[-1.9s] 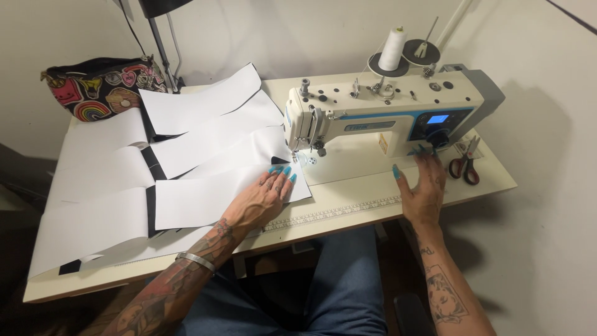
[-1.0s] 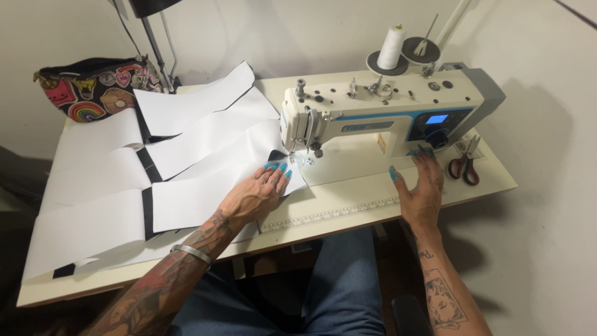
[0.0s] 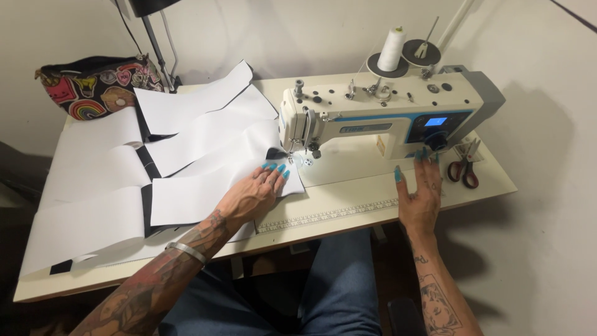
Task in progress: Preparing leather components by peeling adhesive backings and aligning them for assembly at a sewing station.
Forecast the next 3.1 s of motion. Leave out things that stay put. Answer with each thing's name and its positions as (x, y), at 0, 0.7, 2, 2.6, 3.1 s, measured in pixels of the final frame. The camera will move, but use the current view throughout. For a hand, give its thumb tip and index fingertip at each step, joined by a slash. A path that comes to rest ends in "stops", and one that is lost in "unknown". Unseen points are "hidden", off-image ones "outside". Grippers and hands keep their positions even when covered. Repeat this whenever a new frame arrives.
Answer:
white and black layered leather strip: (213, 190) (222, 182) (219, 169) stops
left hand: (266, 193)/(283, 175) (267, 186)/(282, 169) (265, 168)/(275, 150) stops
right hand: (400, 176)/(415, 157) (399, 176)/(417, 157) (396, 178)/(415, 161) (400, 180)/(407, 170) (400, 180)/(413, 164)

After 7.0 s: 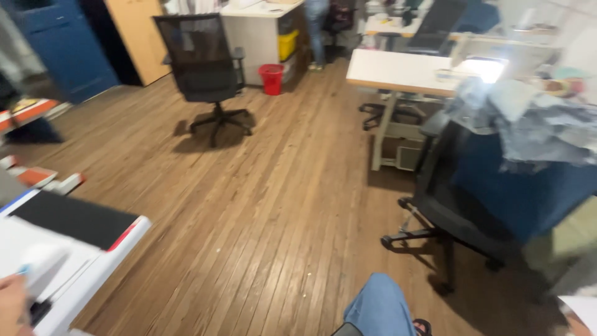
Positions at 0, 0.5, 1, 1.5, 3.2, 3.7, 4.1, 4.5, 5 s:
long white strip: hidden hidden hidden outside (30, 262) outside outside outside outside

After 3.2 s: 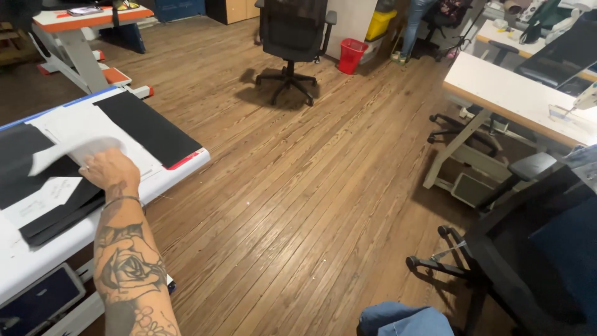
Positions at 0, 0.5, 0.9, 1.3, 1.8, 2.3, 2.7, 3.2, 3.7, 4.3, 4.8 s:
long white strip: (75, 151) outside outside outside outside outside outside outside outside outside outside
left hand: (118, 163)/(118, 161) (342, 188)/(342, 182) outside outside outside outside outside outside outside outside outside

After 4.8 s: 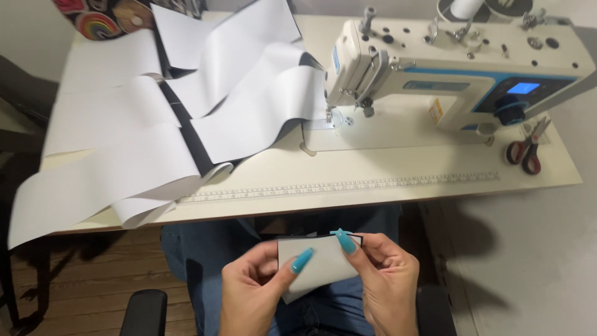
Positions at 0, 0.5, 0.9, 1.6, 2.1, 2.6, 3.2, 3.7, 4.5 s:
black rectangular leather strip: (312, 236) hidden hidden hidden hidden hidden (133, 200) (168, 159) (167, 145)
long white strip: (317, 266) (319, 250) (316, 245) (321, 244) (325, 243) (338, 247) (252, 176) (247, 156) (238, 145)
left hand: (301, 259)/(301, 247) (303, 241)/(305, 248) (301, 242)/(300, 244) (305, 238)/(306, 241) (309, 242)/(308, 243) (339, 257)/(339, 244) (175, 160)/(166, 168) (314, 188)/(329, 158) (316, 166)/(326, 141)
right hand: (344, 243)/(346, 235) (339, 235)/(339, 232) (337, 228)/(336, 228) (344, 231)/(344, 229) (353, 232)/(354, 214) (348, 225)/(341, 230) (371, 152)/(374, 143) (339, 137)/(357, 130) (333, 130)/(367, 115)

